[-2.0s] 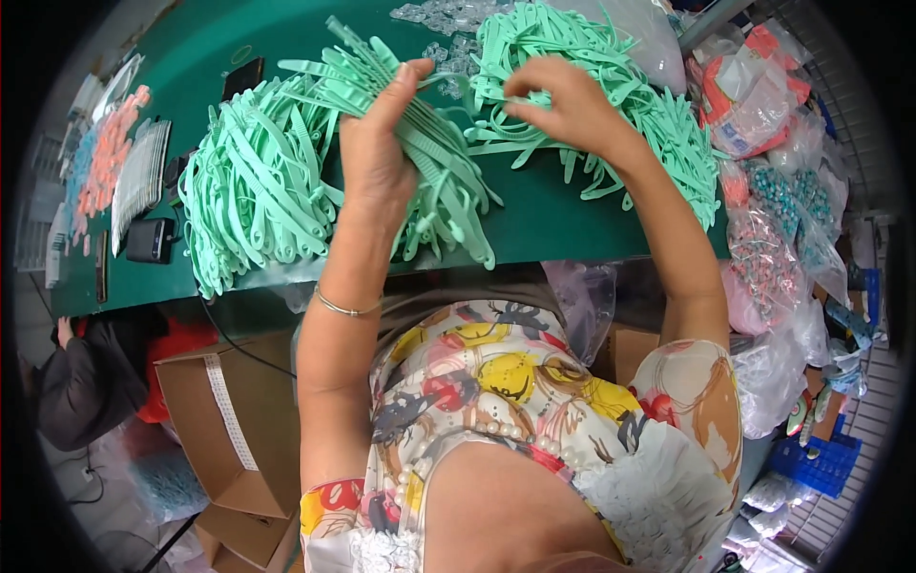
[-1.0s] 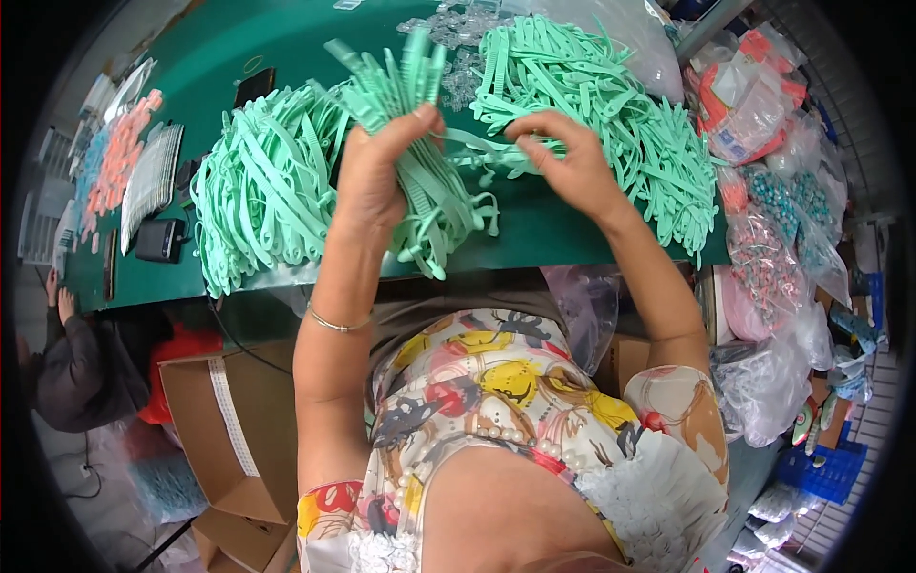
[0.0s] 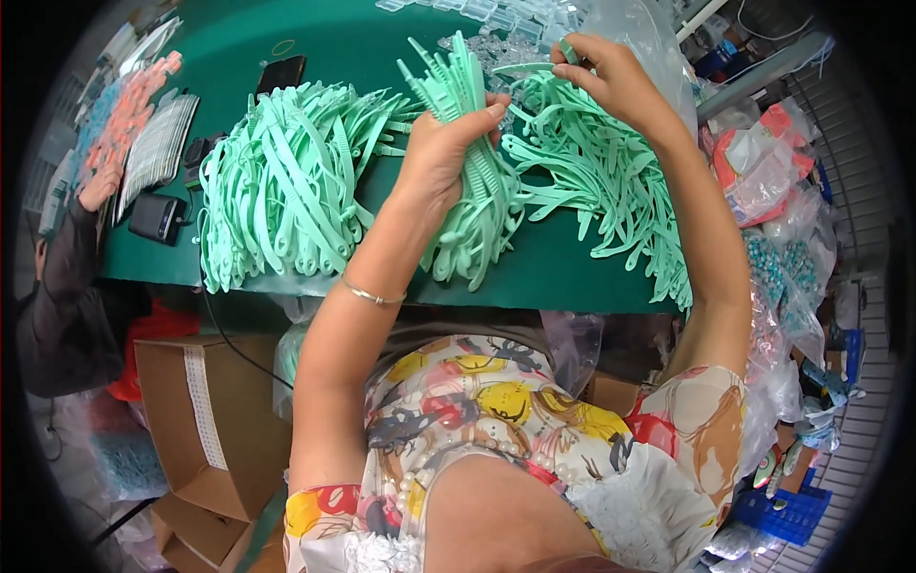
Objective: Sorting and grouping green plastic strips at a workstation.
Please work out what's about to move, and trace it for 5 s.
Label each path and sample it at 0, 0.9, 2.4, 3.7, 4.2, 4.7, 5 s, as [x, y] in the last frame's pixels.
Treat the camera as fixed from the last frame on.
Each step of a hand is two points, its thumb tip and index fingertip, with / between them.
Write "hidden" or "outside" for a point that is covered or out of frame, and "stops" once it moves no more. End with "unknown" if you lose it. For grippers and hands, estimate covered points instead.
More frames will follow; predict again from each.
bundle of green plastic strips: [469, 160] [466, 147] [456, 173] [457, 176] [485, 176] [491, 172] [488, 170]
left hand: [504, 109]/[500, 99] [481, 108]/[483, 78] [498, 150]/[504, 126] [490, 138]/[498, 120] [532, 144]/[537, 127] [535, 145]/[539, 131] [530, 148]/[532, 136]
right hand: [558, 73]/[558, 62] [510, 163]/[491, 141] [521, 137]/[513, 117] [551, 169]/[546, 156] [611, 123]/[613, 116] [593, 142]/[597, 126] [581, 159]/[585, 140]

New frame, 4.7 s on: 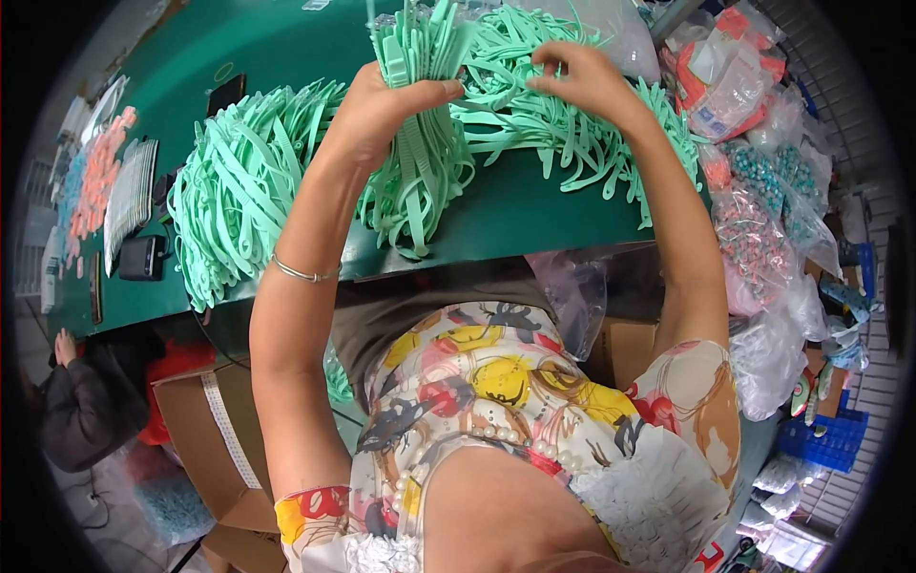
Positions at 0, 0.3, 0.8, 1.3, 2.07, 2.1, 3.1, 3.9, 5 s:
bundle of green plastic strips: [419, 126] [418, 125] [412, 122] [403, 120] [381, 130] [383, 129] [394, 122] [405, 118] [478, 107]
left hand: [454, 87]/[460, 74] [452, 92]/[455, 81] [443, 85]/[449, 73] [430, 76]/[437, 60] [398, 78]/[400, 62] [401, 76]/[405, 61] [417, 72]/[415, 63] [419, 71]/[420, 59] [516, 78]/[516, 67]
right hand: [532, 75]/[534, 60] [529, 98]/[529, 79] [517, 116]/[491, 103] [512, 68]/[508, 61] [542, 100]/[534, 84] [544, 90]/[538, 75] [544, 62]/[526, 47] [496, 71]/[480, 56] [567, 68]/[559, 49]

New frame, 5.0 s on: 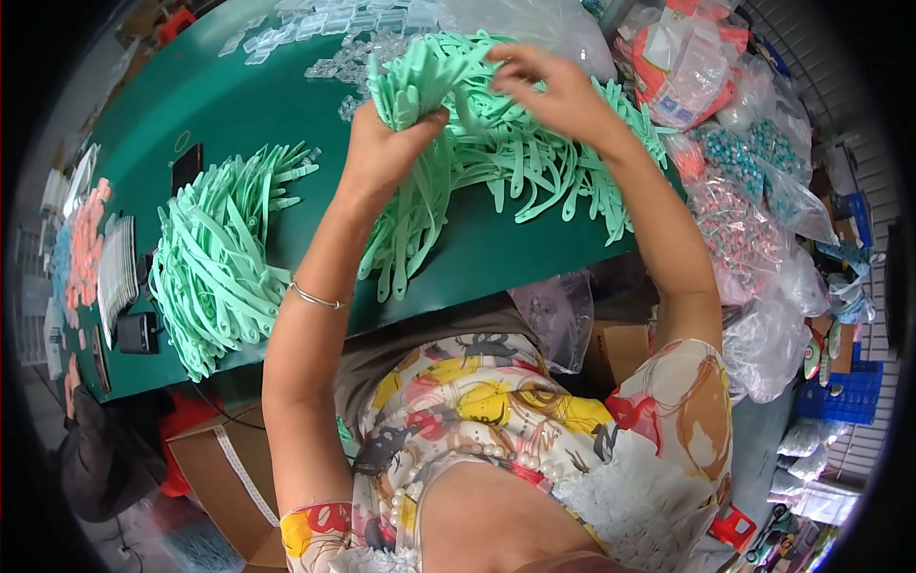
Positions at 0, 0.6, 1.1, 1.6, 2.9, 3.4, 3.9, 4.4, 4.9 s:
bundle of green plastic strips: [411, 158] [396, 171] [397, 170] [390, 163] [297, 127] [263, 225] [284, 246] [361, 208] [406, 208]
left hand: [444, 119]/[445, 105] [422, 124]/[424, 111] [426, 128]/[426, 110] [407, 116]/[405, 100] [250, 64]/[254, 45] [228, 171]/[241, 136] [274, 208]/[283, 172] [364, 161]/[371, 143] [430, 185]/[393, 128]
right hand: [501, 93]/[490, 73] [549, 102]/[550, 90] [523, 84]/[519, 63] [489, 161]/[476, 152] [482, 121]/[477, 100] [458, 186]/[438, 163] [477, 138]/[450, 116] [381, 205]/[356, 123] [402, 237]/[375, 158]

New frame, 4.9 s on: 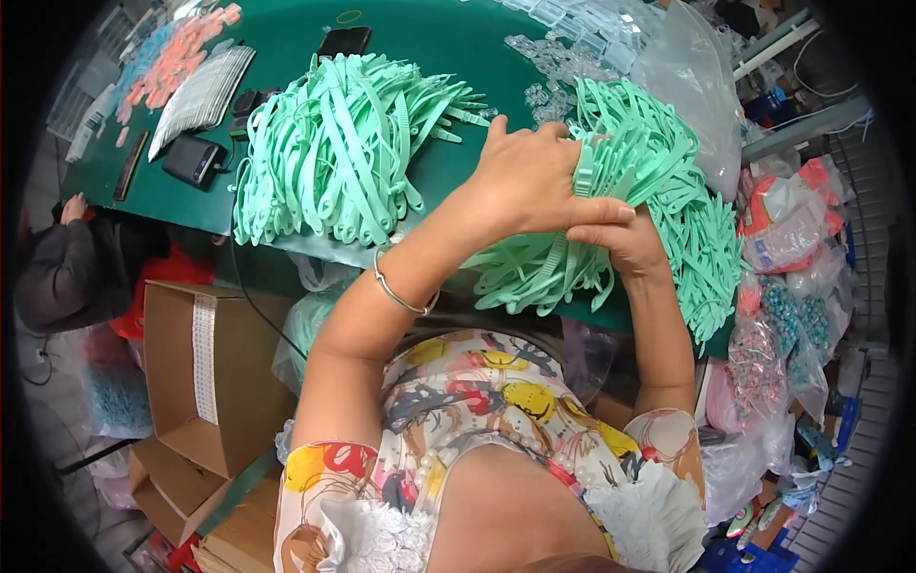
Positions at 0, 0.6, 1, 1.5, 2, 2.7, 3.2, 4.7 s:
bundle of green plastic strips: [584, 215] [610, 233] [603, 228] [597, 224] [590, 232] [622, 210] [624, 210] [635, 211]
small clear plastic buckle: [488, 113] [488, 113] [495, 111] [518, 132] hidden hidden hidden hidden
left hand: [623, 213]/[604, 147] [591, 281]/[584, 245] [481, 117]/[477, 105] [506, 138]/[504, 131] [537, 171]/[539, 161] [577, 164]/[583, 157] [580, 163]/[587, 155] [591, 179]/[599, 170]
right hand: [570, 235]/[580, 159] [606, 178]/[597, 171] [601, 185]/[591, 170] [591, 181]/[581, 171] [592, 184]/[581, 179] [618, 157]/[611, 159] [615, 154]/[610, 158] [627, 154]/[621, 160]

